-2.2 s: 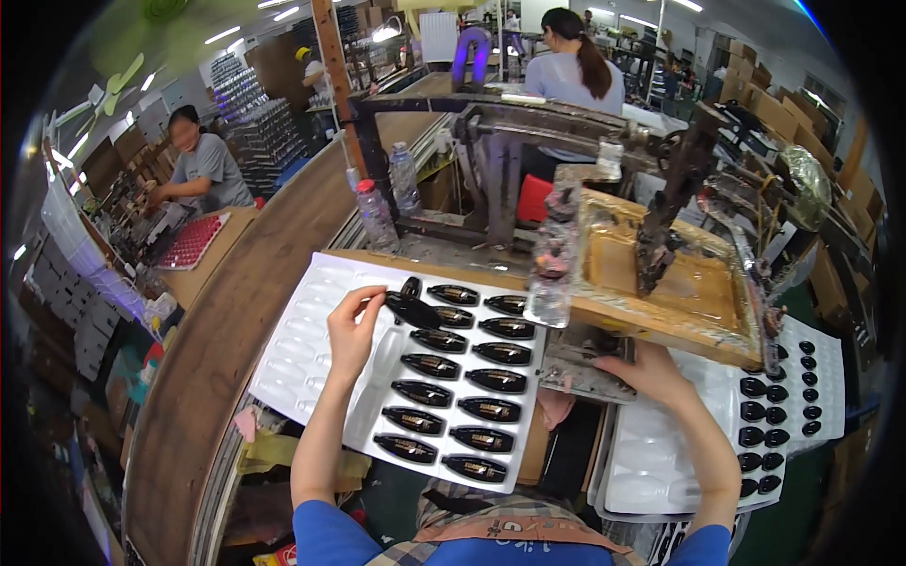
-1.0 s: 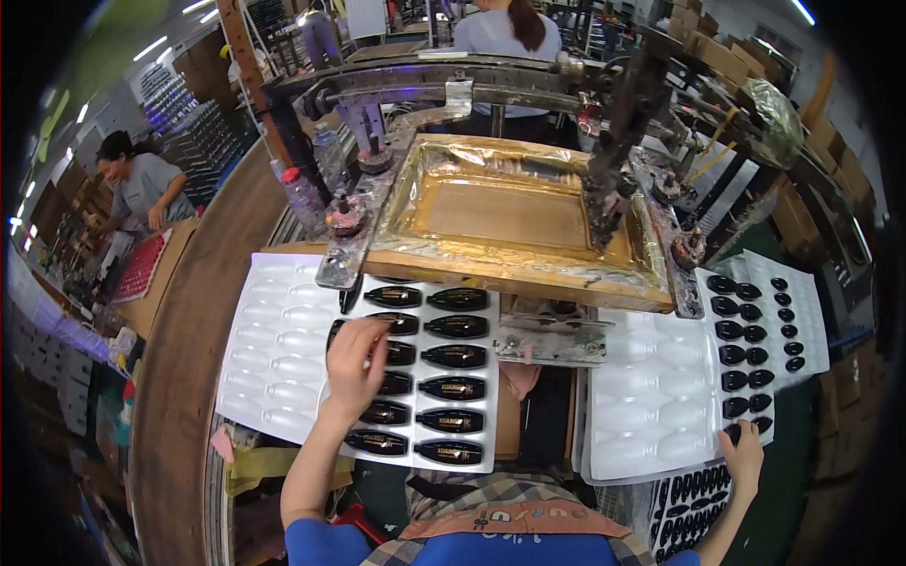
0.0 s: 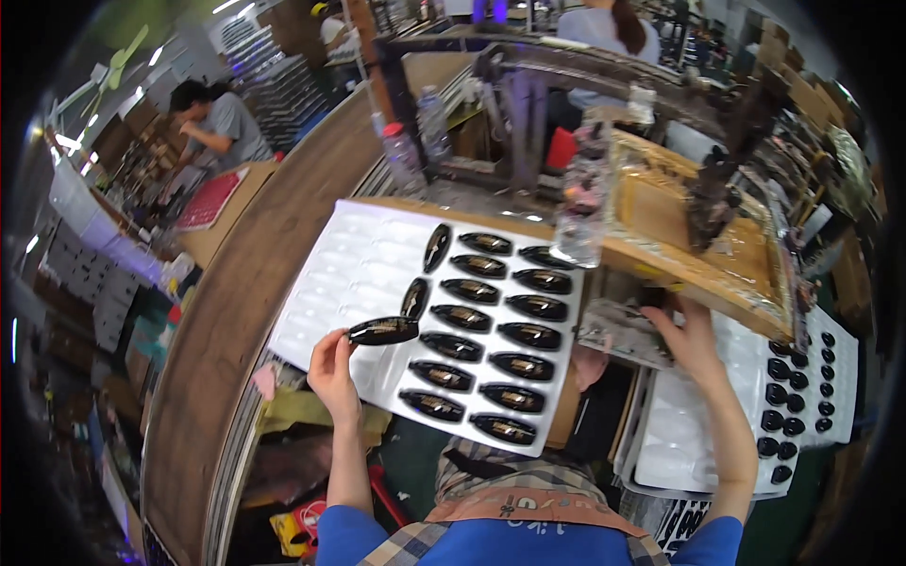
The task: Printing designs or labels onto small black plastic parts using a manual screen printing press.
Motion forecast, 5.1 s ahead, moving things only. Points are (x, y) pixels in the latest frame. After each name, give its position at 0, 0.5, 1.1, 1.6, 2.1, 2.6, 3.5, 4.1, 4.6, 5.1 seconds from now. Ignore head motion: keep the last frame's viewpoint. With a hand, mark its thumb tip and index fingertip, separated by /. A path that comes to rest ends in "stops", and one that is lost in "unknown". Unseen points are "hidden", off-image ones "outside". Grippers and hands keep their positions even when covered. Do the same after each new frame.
black oval plastic bottle: (382, 331) (388, 366) (394, 362) stops
black oval plastic bottle: hidden hidden hidden hidden hidden (470, 222) (405, 226) stops
black oval plastic bottle: hidden hidden hidden (765, 451) (774, 426) hidden hidden hidden (406, 226) (400, 245)
black oval plastic bottle: hidden hidden hidden hidden hidden hidden (768, 423) (723, 340) hidden hidden
left hand: (346, 340)/(345, 331) (380, 403)/(373, 397) (407, 410)/(415, 414) (487, 362)/(491, 364) (608, 215)/(614, 202) (449, 186)/(457, 193) (382, 207)/(375, 207) (566, 196)/(571, 190) (380, 204)/(382, 205) (381, 226)/(379, 225)
right hand: (648, 322)/(664, 287) (731, 397)/(748, 358) (767, 412)/(781, 387) (762, 458)/(784, 449) (778, 432)/(785, 420) (635, 319)/(654, 288) (764, 432)/(787, 420) (711, 343)/(729, 309) (701, 342)/(714, 314) (773, 391)/(784, 388)

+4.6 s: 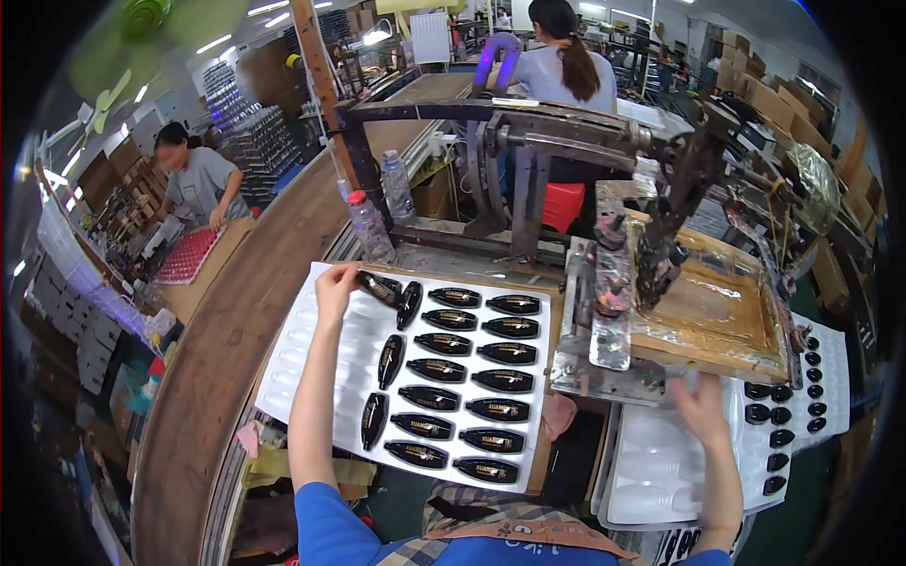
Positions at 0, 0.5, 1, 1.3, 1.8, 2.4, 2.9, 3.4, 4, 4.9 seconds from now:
black oval plastic bottle: (379, 289) (375, 305) stops
black oval plastic bottle: hidden hidden hidden (451, 290) (359, 327) stops
black oval plastic bottle: hidden (757, 414) hidden hidden hidden hidden (368, 324) (355, 352) stops
black oval plastic bottle: hidden hidden hidden hidden (756, 385) hidden hidden hidden hidden (382, 327)
black oval plastic bottle: hidden hidden hidden hidden hidden hidden hidden (756, 363) (721, 362) (613, 355)
left hand: (354, 267)/(356, 268) (357, 287)/(355, 286) (555, 258)/(553, 250) (417, 261)/(422, 263) (337, 313)/(334, 323) (533, 283)/(535, 267) (340, 305)/(343, 300) (340, 324)/(338, 324) (567, 283)/(575, 275) (354, 303)/(360, 305)
right hand: (670, 382)/(683, 353) (757, 411)/(769, 404) (664, 365)/(678, 330) (612, 375)/(626, 345) (751, 385)/(767, 378) (680, 370)/(692, 340) (691, 372)/(701, 349) (756, 359)/(764, 354) (661, 361)/(671, 333) (624, 374)/(640, 337)

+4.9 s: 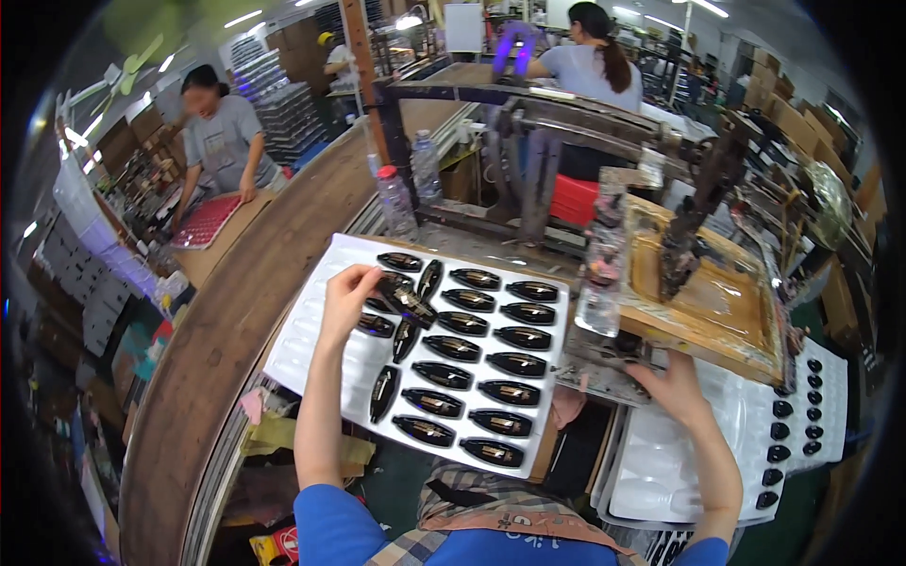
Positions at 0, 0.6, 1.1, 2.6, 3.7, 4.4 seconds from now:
black oval plastic bottle: (403, 299) (361, 344) stops
black oval plastic bottle: (628, 344) hidden hidden (349, 370) stops
black oval plastic bottle: hidden hidden (744, 349) hidden hidden (341, 392)
left hand: (377, 272)/(383, 276) (337, 326)/(336, 330) (533, 290)/(535, 273) (318, 359)/(317, 349) (519, 254)/(519, 236) (310, 380)/(307, 370)
right hand: (637, 366)/(654, 332) (759, 353)/(765, 346) (740, 359)/(750, 340) (766, 489)/(776, 483) (623, 356)/(640, 326) (771, 460)/(787, 454)

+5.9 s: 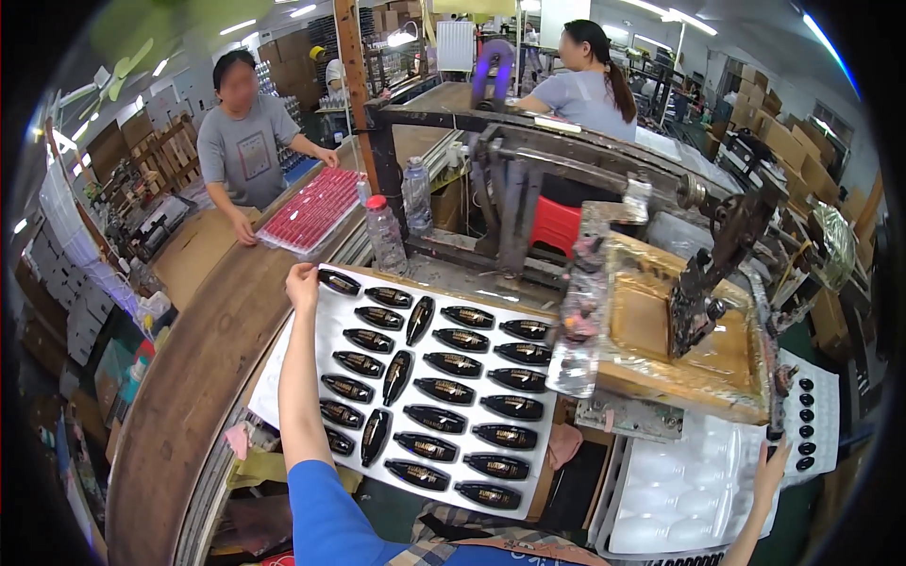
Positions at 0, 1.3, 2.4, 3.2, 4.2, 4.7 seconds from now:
black oval plastic bottle: hidden (519, 314) (334, 304) stops
black oval plastic bottle: (772, 450) hidden hidden (350, 302) (322, 324) (322, 324)
black oval plastic bottle: hidden hidden (772, 432) hidden hidden (445, 314)
black oval plastic bottle: hidden hidden hidden hidden (708, 413) (623, 391)
left hand: (316, 267)/(313, 266) (498, 271)/(503, 263) (456, 295)/(459, 284) (326, 281)/(325, 281) (588, 335)/(588, 319) (415, 285)/(418, 276)
right hand: (767, 449)/(785, 438) (624, 405)/(638, 379) (764, 439)/(770, 426) (722, 411)/(734, 390) (705, 417)/(714, 396) (636, 413)/(648, 382)

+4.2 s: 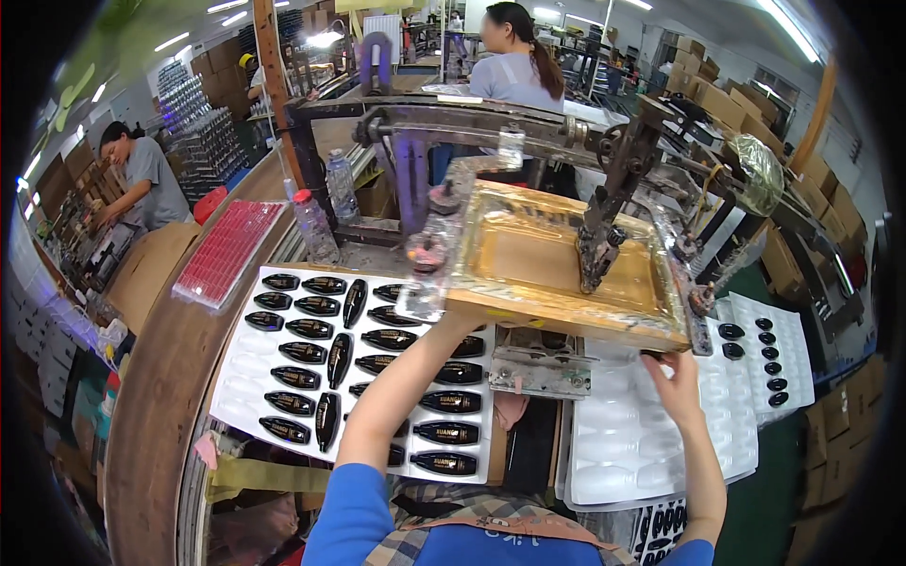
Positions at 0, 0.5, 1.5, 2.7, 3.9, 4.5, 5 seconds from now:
black oval plastic bottle: hidden (373, 290) (261, 340) stops
black oval plastic bottle: (654, 355) (559, 339) hidden (252, 360) stops
black oval plastic bottle: (733, 350) (732, 348) (730, 347) hidden hidden (269, 349) (253, 381)
black oval plastic bottle: (731, 331) (731, 331) (731, 331) hidden hidden (561, 336) (558, 333)
left hand: (515, 293)/(514, 278) (344, 265)/(346, 257) (398, 298)/(400, 277) (231, 344)/(232, 347) (484, 255)/(485, 243) (240, 328)/(238, 321) (226, 372)/(226, 373)
right hand: (652, 360)/(657, 339) (575, 362)/(584, 332) (725, 347)/(730, 337) (727, 327)/(735, 317) (691, 330)/(693, 314) (579, 357)/(583, 325) (679, 385)/(692, 351)

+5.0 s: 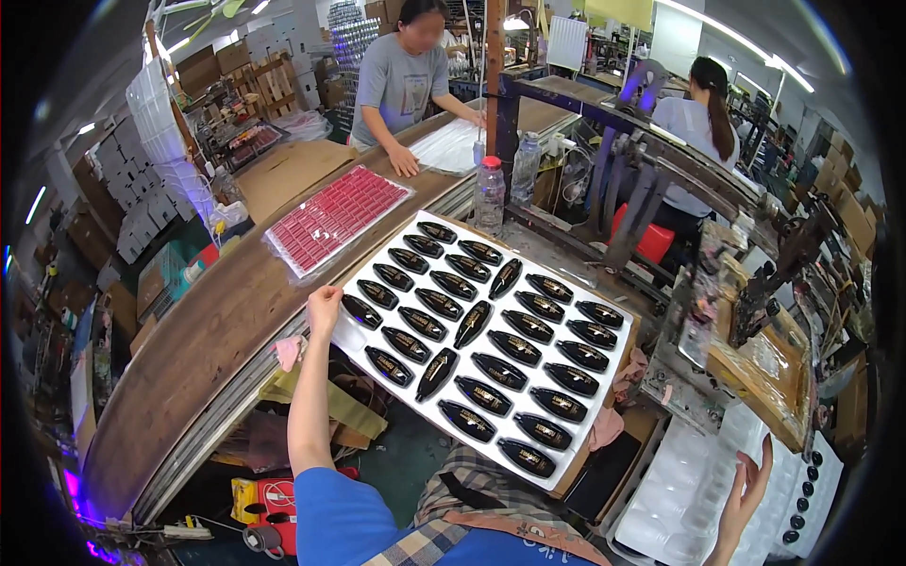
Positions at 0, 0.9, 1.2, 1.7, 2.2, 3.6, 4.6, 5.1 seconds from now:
black oval plastic bottle: (676, 378) (674, 372) (674, 372) (565, 381) (495, 433) (486, 442) (479, 438) (471, 435)
left hand: (336, 292)/(335, 294) (656, 325)/(663, 306) (654, 292)/(658, 281) (543, 336)/(540, 317) (460, 401)/(452, 380) (445, 410)/(441, 393) (438, 410)/(433, 394) (431, 406)/(427, 392)
right hand: (746, 465)/(768, 439) (718, 529)/(735, 507) (709, 540)/(723, 520) (615, 535)/(626, 503) (547, 510)/(579, 468) (522, 511)/(542, 472) (516, 509)/(536, 469) (512, 505)/(530, 465)

